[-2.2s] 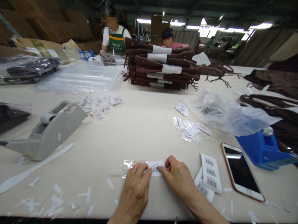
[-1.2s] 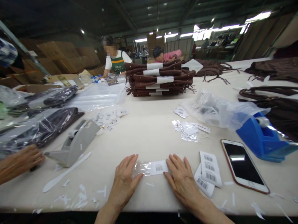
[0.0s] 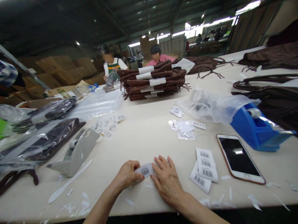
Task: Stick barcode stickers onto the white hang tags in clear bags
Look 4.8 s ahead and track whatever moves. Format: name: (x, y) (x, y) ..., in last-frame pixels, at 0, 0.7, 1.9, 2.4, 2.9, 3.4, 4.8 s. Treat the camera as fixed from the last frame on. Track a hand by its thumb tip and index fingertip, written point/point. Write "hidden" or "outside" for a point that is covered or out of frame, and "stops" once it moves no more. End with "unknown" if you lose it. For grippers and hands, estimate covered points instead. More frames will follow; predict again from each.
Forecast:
white hang tag in clear bag: (145, 170) (158, 170) (169, 137) (178, 112) stops
white hang tag in clear bag: (199, 124) (199, 124) (199, 124) (199, 124) (196, 124) (197, 131) (177, 168)
left hand: (142, 177)/(140, 175) (155, 179)/(151, 176) (140, 153)/(140, 153) (153, 160)/(150, 157) (189, 162)/(192, 161) (185, 157)/(187, 157) (176, 172)/(175, 182)
right hand: (153, 175)/(151, 165) (164, 161)/(163, 166) (176, 130)/(178, 133) (203, 142)/(201, 139) (202, 127)/(199, 125) (202, 129)/(197, 126) (182, 158)/(182, 156)

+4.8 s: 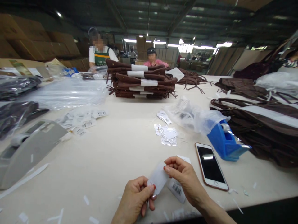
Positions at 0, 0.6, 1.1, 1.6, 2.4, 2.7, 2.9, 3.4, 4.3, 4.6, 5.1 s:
white hang tag in clear bag: (158, 177) (159, 177) (154, 181) (145, 176) (146, 174) (147, 174) stops
strip of barcode stickers: (183, 162) (183, 162) (183, 162) (183, 162) (183, 162) (183, 162) (184, 171) (184, 170) (187, 173) (186, 177) (186, 176)
left hand: (157, 183)/(154, 193) (159, 183)/(156, 189) (151, 176)/(149, 186) (135, 178)/(131, 186) (139, 186)/(142, 183) (128, 183)/(141, 180) (132, 182)/(143, 179) (177, 179)/(180, 177) (189, 171)/(185, 170) (187, 175)/(184, 176) (177, 169)/(176, 165)
right hand: (166, 166)/(165, 163) (158, 176)/(157, 183) (160, 170)/(161, 178) (154, 168)/(155, 175) (156, 169)/(154, 172) (182, 182)/(181, 165) (187, 190)/(184, 170) (198, 193)/(184, 171) (200, 194)/(189, 181) (201, 185)/(197, 171) (189, 172)/(183, 165)

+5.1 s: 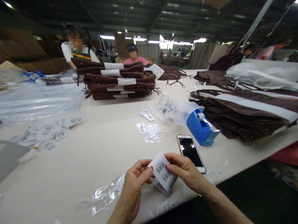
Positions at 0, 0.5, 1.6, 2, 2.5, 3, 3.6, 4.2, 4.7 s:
strip of barcode stickers: (163, 172) (158, 178) (156, 167) (157, 166) (157, 167) (157, 170) (159, 168) (157, 161) (157, 161)
single barcode sticker: hidden hidden hidden hidden hidden hidden (163, 166) (173, 186) (183, 203)
left hand: (154, 167)/(155, 163) (149, 177)/(147, 180) (152, 173)/(153, 177) (154, 171)/(153, 172) (157, 173)/(154, 175) (158, 176)/(156, 179) (156, 180)/(155, 183) (152, 180)/(147, 166) (171, 191)/(169, 202)
right hand: (166, 167)/(160, 162) (157, 167)/(148, 166) (156, 178)/(152, 170) (158, 176)/(154, 173) (158, 173)/(156, 180) (159, 169)/(159, 181) (167, 165)/(164, 170) (183, 179)/(168, 167) (179, 185)/(155, 176)

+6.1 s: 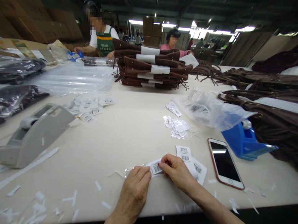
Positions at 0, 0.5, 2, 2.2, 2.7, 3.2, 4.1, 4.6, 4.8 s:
white hang tag in clear bag: (153, 169) (153, 168) (156, 168) (154, 169) (144, 174) (149, 173) (161, 176) (169, 160) (176, 127)
single barcode sticker: (156, 168) (156, 168) (159, 168) (159, 168) (146, 174) (153, 174) (167, 176) (177, 160) (183, 127)
left hand: (149, 177)/(155, 175) (148, 177)/(154, 175) (149, 177)/(154, 174) (143, 177)/(144, 164) (143, 179)/(143, 164) (152, 180)/(153, 171) (159, 186)/(155, 184) (149, 167)/(147, 173) (145, 159)/(141, 155)
right hand: (160, 163)/(161, 167) (159, 163)/(160, 167) (163, 181)/(158, 169) (166, 175)/(164, 162) (160, 184)/(153, 167) (160, 177)/(158, 172) (171, 170)/(172, 163) (183, 152)/(184, 148) (187, 120)/(188, 121)

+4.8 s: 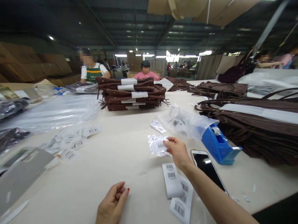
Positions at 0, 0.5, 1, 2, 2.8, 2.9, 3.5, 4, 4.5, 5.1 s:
white hang tag in clear bag: (159, 146) (158, 126) stops
white hang tag in clear bag: hidden hidden (165, 143) (163, 139) (160, 168) (156, 179) (159, 193) (162, 193) (163, 194) (159, 197)
strip of barcode stickers: (172, 180) (172, 180) (168, 179) (176, 175) (176, 172) stops
left hand: (129, 191)/(125, 186) (133, 193)/(132, 188) (165, 187)/(164, 178) (164, 145)/(164, 148) (154, 173)/(159, 176) (149, 174)/(157, 179) (135, 182)/(132, 168) (160, 202)/(159, 212) (161, 201)/(159, 215) (155, 196)/(156, 198)
right hand: (164, 139)/(165, 139) (176, 160)/(174, 157) (175, 184)/(175, 170) (184, 180)/(182, 172) (165, 174)/(161, 174) (168, 180)/(162, 179) (173, 193)/(163, 192) (179, 187)/(171, 180) (166, 184)/(167, 192) (162, 189)/(161, 196)

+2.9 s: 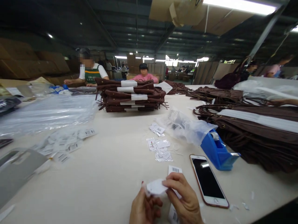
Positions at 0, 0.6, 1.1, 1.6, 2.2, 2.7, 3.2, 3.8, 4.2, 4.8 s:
white hang tag in clear bag: (156, 187) (160, 202) (162, 202) (164, 203) (159, 206) (136, 209) (130, 206) (132, 205) (135, 203) (137, 202)
strip of barcode stickers: (176, 172) (176, 172) (176, 172) (176, 172) (176, 172) (176, 172) (176, 172) (176, 172) (176, 182) (172, 181)
left hand: (148, 181)/(157, 186) (134, 189)/(132, 174) (160, 211)/(158, 222) (161, 210)/outside (154, 204)/(155, 206) (125, 212)/outside (103, 217)/outside outside/(127, 209) (112, 222)/(128, 209) (123, 209)/(134, 201)
right hand: (168, 188)/(163, 186) (174, 202)/(164, 200) (179, 195)/(172, 187) (167, 192)/(167, 200) (163, 197)/(161, 204) (146, 192)/(150, 203) (142, 190)/(145, 201) (143, 191)/(143, 200) (174, 189)/(173, 185) (177, 184)/(182, 177)

